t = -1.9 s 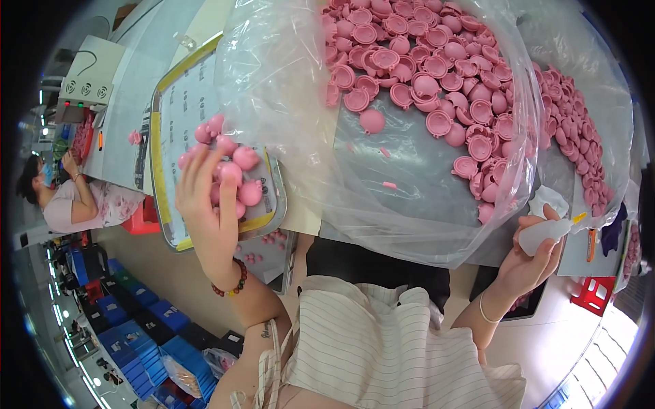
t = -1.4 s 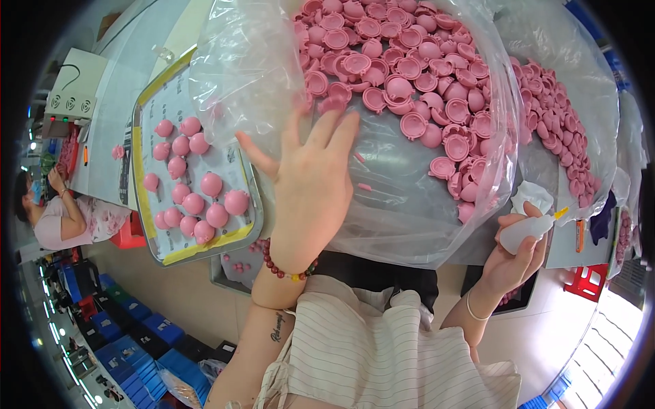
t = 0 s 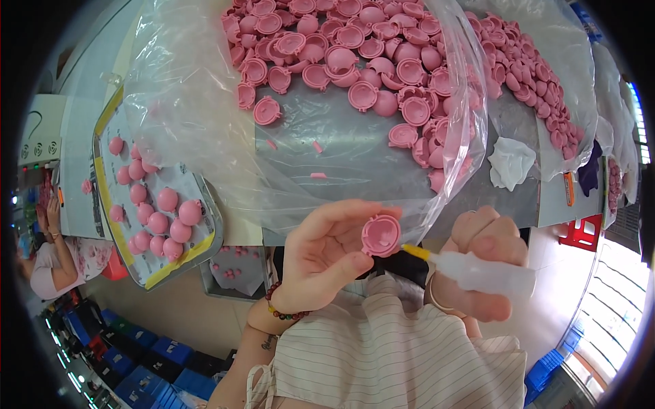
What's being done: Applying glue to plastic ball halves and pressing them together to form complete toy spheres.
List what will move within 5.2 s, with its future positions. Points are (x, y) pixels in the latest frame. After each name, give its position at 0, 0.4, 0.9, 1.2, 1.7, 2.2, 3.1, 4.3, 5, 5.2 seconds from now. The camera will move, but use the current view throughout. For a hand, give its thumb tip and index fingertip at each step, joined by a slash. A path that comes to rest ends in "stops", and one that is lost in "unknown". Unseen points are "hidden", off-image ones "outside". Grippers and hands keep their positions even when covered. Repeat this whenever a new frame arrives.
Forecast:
glue bottle with yellow nozzle: (481, 275) (457, 280) (462, 271) (459, 269) (464, 263) (559, 206) (564, 184) stops
pink rimmed ball half: (381, 235) (379, 228) (379, 229) (381, 230) (380, 231) (369, 246) (350, 221) (401, 247) (397, 236) (396, 245)
pink ball half: hidden hidden hidden hidden hidden hidden (492, 91) (417, 245) (401, 245) (400, 253)
left hand: (370, 259)/(374, 201) (369, 254)/(367, 198) (371, 254)/(366, 199) (369, 256)/(371, 203) (372, 260)/(375, 208) (351, 269)/(366, 213) (330, 253)/(342, 191) (398, 268)/(401, 223) (406, 280)/(398, 219) (405, 284)/(397, 232)
right hand: (499, 318)/(483, 228) (454, 335)/(449, 253) (461, 324)/(455, 243) (462, 320)/(453, 240) (472, 306)/(457, 239) (564, 217)/(573, 193) (503, 103)/(501, 85) (413, 248)/(431, 235) (457, 253)/(474, 249) (555, 220)/(571, 216)

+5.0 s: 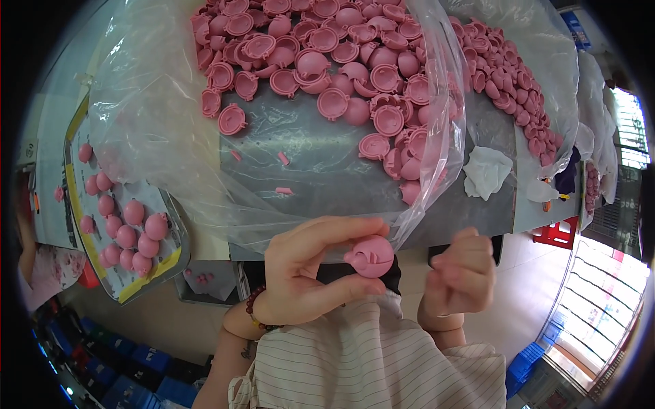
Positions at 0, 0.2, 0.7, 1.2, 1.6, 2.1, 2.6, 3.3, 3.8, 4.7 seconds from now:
glue bottle with yellow nozzle: (542, 191) (542, 191) (548, 198) (492, 206) (490, 210) (486, 211) (473, 261) (468, 300) (432, 318) (441, 310)
pink rimmed ball half: (369, 252) (369, 261) (361, 267) (320, 269) (127, 231) (147, 213) stops
pink ball half: (374, 261) (373, 269) (365, 277) (320, 273) (128, 233) (147, 214) stops
pink rimmed ball half: (231, 120) (231, 120) (231, 120) (231, 120) (231, 120) (231, 120) (357, 264) (353, 263) (356, 260) (352, 264)
left hand: (380, 296)/(370, 235) (379, 300)/(369, 250) (365, 319)/(360, 253) (295, 327)/(337, 238) (148, 236)/(129, 216) (254, 151)/(261, 121) (347, 271)/(357, 235) (346, 296)/(338, 226) (345, 289)/(335, 227) (350, 297)/(340, 244)
right hand: (432, 267)/(450, 266) (533, 230)/(550, 226) (546, 196)/(548, 193) (492, 214)/(490, 179) (488, 219)/(489, 185) (485, 219)/(482, 186) (472, 296)/(454, 225) (491, 336)/(477, 266) (419, 369)/(420, 293) (440, 371)/(437, 279)

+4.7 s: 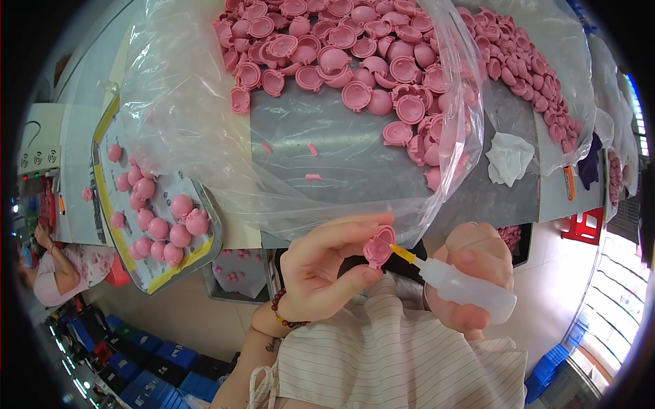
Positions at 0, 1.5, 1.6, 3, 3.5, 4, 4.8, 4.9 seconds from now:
glue bottle with yellow nozzle: (466, 288) (566, 182) (566, 182) (566, 182) (566, 182) (566, 182) (510, 190) (510, 190)
pink rimmed ball half: (380, 246) (360, 258) (359, 257) (397, 248) (386, 243) (380, 241) (332, 258) (329, 266)
pink ball half: hidden (526, 96) (527, 97) (411, 247) (389, 251) (384, 248) (333, 261) (330, 269)
left hand: (377, 278)/(367, 225) (362, 294)/(352, 234) (360, 291)/(349, 232) (392, 269)/(392, 230) (391, 281)/(388, 220) (385, 273)/(378, 218) (290, 290)/(351, 220) (301, 297)/(344, 229)
right hand: (465, 354)/(461, 256) (523, 105)/(525, 84) (524, 106)/(526, 85) (408, 264)/(421, 231) (407, 261)/(413, 262) (572, 206)/(583, 206) (503, 193)/(501, 163) (506, 195)/(503, 165)

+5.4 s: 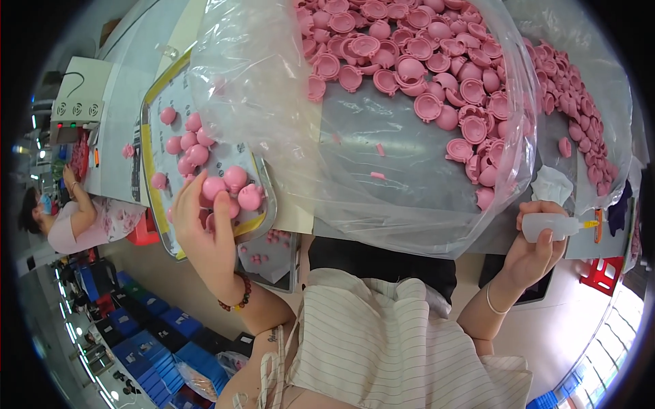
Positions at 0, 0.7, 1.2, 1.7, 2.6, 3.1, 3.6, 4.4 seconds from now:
glue bottle with yellow nozzle: (551, 226) (549, 230) (525, 258) (506, 303) (510, 295) (512, 289) (518, 293) (592, 217)
pink rimmed ball half: (458, 150) (456, 158) (443, 253) (439, 253) (439, 250) (438, 252) (437, 247) (407, 258)
left hand: (225, 195)/(206, 176) (448, 172)/(459, 153) (434, 273)/(439, 230) (424, 282)/(435, 223) (426, 282)/(431, 229) (424, 281)/(439, 233) (425, 274)/(437, 230) (374, 296)/(401, 235)
right hand: (551, 233)/(545, 202) (548, 239)/(546, 205) (529, 274)/(534, 220) (494, 362)/(504, 281) (509, 346)/(504, 270) (509, 349)/(511, 268) (524, 343)/(526, 269) (599, 221)/(617, 234)

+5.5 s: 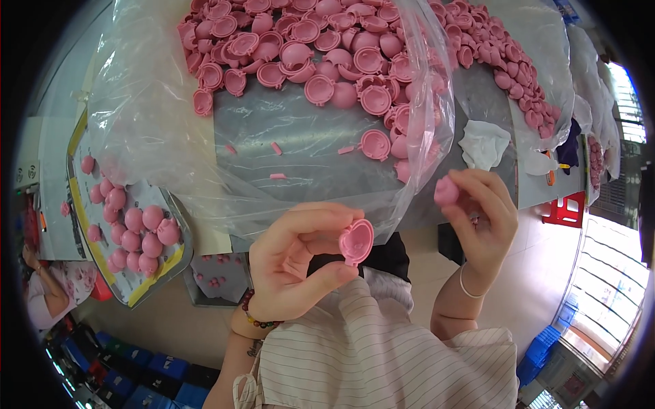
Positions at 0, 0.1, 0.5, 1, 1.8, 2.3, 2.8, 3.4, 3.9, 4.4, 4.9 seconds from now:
glue bottle with yellow nozzle: (540, 164) (540, 164) (540, 164) (540, 164) (540, 161) (492, 190) (482, 195) (484, 199) (486, 232) (473, 265) (432, 308)
pink rimmed ball half: (356, 241) (361, 241) (364, 242) (369, 239) (344, 239) (292, 254) (135, 229) (141, 225) stops
pink ball half: (446, 191) (423, 235) (382, 239) (373, 244) (347, 246) (292, 257) (136, 231) (141, 226) stops
pink rimmed ball half: (375, 144) (375, 144) (375, 144) (375, 144) (375, 144) (375, 144) (375, 144) (378, 145) (372, 252) (350, 247) (350, 243)
left hand: (350, 273)/(341, 216) (355, 270)/(349, 216) (362, 262)/(357, 219) (362, 265)/(362, 218) (352, 272)/(340, 216) (254, 278)/(310, 208) (149, 236)/(130, 222) (342, 171)/(358, 148) (360, 248)/(370, 237) (339, 276)/(333, 226) (339, 276)/(332, 220)
right hand: (443, 209)/(452, 178) (413, 232)/(425, 199) (379, 255)/(392, 217) (369, 252)/(388, 230) (547, 166)/(557, 167) (505, 199)/(495, 167) (495, 201)/(479, 170) (493, 208)/(477, 176) (505, 242)/(467, 205) (468, 299)/(472, 230) (426, 353)/(428, 277)

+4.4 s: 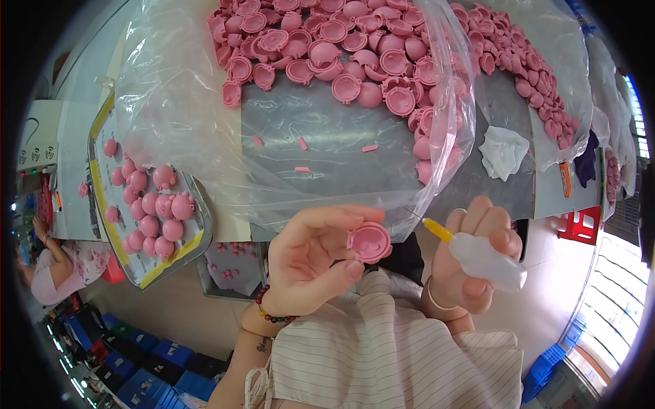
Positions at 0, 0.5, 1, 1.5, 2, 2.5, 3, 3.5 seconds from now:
glue bottle with yellow nozzle: (485, 261) (445, 298) (447, 288) (455, 284) (554, 209) (566, 175) stops
pink rimmed ball half: (368, 242) (369, 238) (370, 242) (368, 244) (355, 248) (351, 248) (346, 253) (375, 246)
pink ball half: hidden hidden hidden hidden hidden hidden (525, 104) (491, 221)
left hand: (356, 268)/(355, 218) (357, 268)/(354, 213) (366, 273)/(356, 217) (363, 275)/(356, 225) (335, 266)/(334, 214) (330, 283)/(340, 214) (332, 286)/(338, 225) (368, 274)/(364, 214)
right hand: (479, 298)/(486, 230) (435, 347)/(442, 272) (451, 341)/(448, 265) (454, 332)/(450, 261) (552, 218)/(570, 194) (571, 170)/(598, 177) (525, 108)/(528, 94) (486, 215)/(528, 195)

